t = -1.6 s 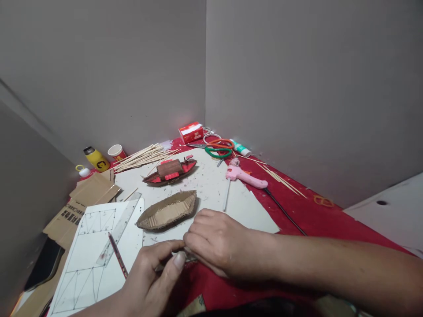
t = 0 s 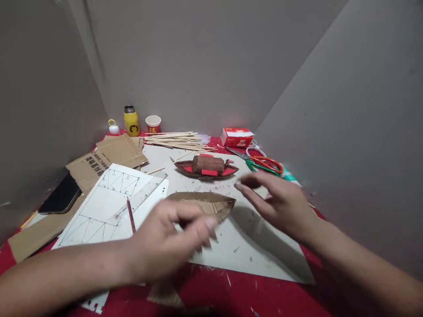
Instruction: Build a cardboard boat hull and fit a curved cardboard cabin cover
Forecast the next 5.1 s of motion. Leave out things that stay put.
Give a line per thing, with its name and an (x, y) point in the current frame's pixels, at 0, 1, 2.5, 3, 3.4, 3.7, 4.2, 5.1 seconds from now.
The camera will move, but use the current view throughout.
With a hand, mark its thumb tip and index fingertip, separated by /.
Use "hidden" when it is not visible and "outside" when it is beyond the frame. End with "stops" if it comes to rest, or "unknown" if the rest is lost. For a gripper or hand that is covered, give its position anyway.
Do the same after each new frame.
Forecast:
cardboard piece with black printed characters: (89, 169) (89, 169) (85, 164) (89, 135) (89, 144) (89, 153) (116, 186) (116, 186)
plain rectangular cardboard sheet: (122, 151) (122, 151) (122, 151) (122, 151) (122, 151) (122, 151) (126, 146) (138, 108)
left hand: (213, 216)/(209, 243) (171, 175)/(171, 163) (97, 140)/(95, 138) (56, 75)/(50, 75) unknown
right hand: (235, 188)/(236, 183) (216, 177)/(207, 150) unknown

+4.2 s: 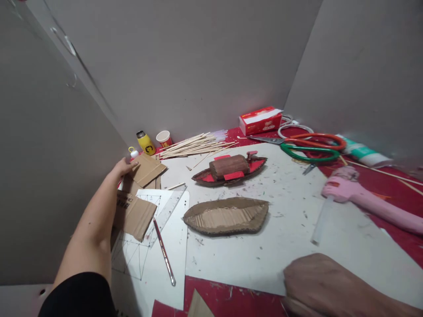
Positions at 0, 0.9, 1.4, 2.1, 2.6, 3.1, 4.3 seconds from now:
plain rectangular cardboard sheet: (145, 169) (135, 146) (253, 221) (276, 303) (276, 197) (205, 167) (376, 154)
left hand: (135, 161)/(133, 159) (107, 145)/(108, 147) (200, 237)/(203, 219) (172, 235)/(173, 204) (227, 192)/(235, 191) (176, 164)/(169, 170) (178, 182)/(183, 186)
right hand: (284, 298)/outside (287, 249)/(279, 263) (314, 244)/(274, 207) (332, 280)/(305, 263) (332, 218)/(335, 188) (323, 207)/(321, 166) (405, 171)/(363, 164)

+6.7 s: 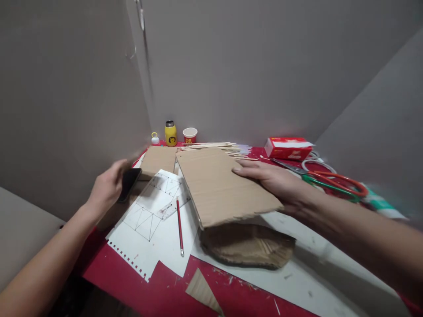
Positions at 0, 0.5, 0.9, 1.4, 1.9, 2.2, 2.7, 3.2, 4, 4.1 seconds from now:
cardboard piece with black printed characters: (112, 187) (159, 192) (230, 201) (241, 207) (249, 209) (286, 230) hidden hidden hidden hidden
plain rectangular cardboard sheet: (221, 185) (164, 162) stops
right hand: (230, 170)/(221, 163) (226, 169)/(218, 165) (297, 203)/(303, 157) (271, 188)/(264, 149) (283, 181)/(276, 147) (321, 211)/(296, 203) (339, 259)/(308, 259) (350, 277)/(304, 264) outside/(395, 254) outside/(418, 275)

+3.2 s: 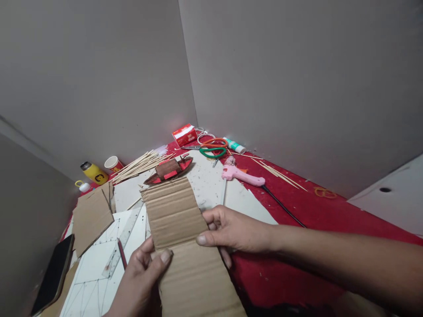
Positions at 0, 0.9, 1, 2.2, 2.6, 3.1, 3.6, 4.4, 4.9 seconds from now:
cardboard piece with black printed characters: (185, 251) (179, 257) (193, 257) (192, 261) (195, 267) (186, 276) (192, 267) (201, 231) (182, 173)
right hand: (197, 243)/(194, 244) (207, 191)/(214, 205) (210, 191)/(223, 211) (207, 261)/(187, 249) (225, 285)/(193, 263) (211, 289)/(187, 278) (219, 292)/(186, 269) (215, 231)/(195, 209) (182, 166)/(184, 162)

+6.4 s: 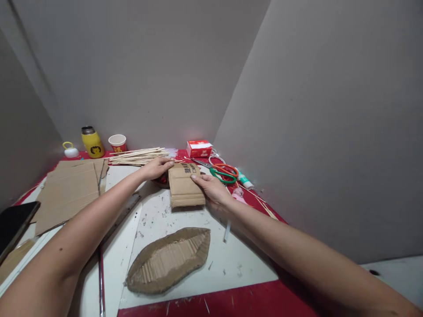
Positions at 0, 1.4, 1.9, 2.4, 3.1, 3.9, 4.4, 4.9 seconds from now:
cardboard piece with black printed characters: (186, 184) hidden (112, 229) (89, 234) (35, 244) (45, 241) (64, 246) (65, 245)
scissors with green and orange handles: (221, 172) (222, 169) (218, 169) (250, 171) outside outside outside outside
right hand: (191, 175)/(190, 179) (227, 174)/(226, 170) (224, 173)/(225, 168) (236, 181)/(239, 179) outside outside outside outside

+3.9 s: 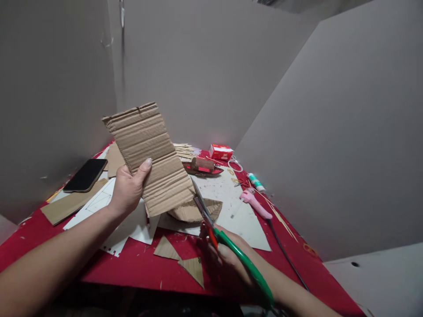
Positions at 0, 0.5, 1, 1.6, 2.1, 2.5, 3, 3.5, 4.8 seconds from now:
cardboard piece with black printed characters: (149, 159) (154, 166) (155, 166) (161, 171) (167, 180) (174, 188) (180, 201) (223, 215) (296, 227)
scissors with green and orange handles: (215, 231) (212, 231) (212, 237) (210, 234) (209, 235) (214, 238) (215, 244) (246, 248) hidden
left hand: (152, 161)/(153, 155) (154, 162)/(156, 159) (154, 163)/(156, 159) (160, 169)/(161, 163) (166, 178)/(169, 169) (171, 185)/(175, 178) (178, 183)/(177, 171) (228, 186)/(216, 174) (305, 207)/(282, 201)
right hand: (215, 244)/(210, 249) (209, 246)/(207, 250) (206, 244)/(211, 257) (204, 240)/(203, 252) (204, 243)/(193, 244) (206, 244)/(188, 229) (206, 258)/(194, 242) (241, 259)/(226, 246) unknown

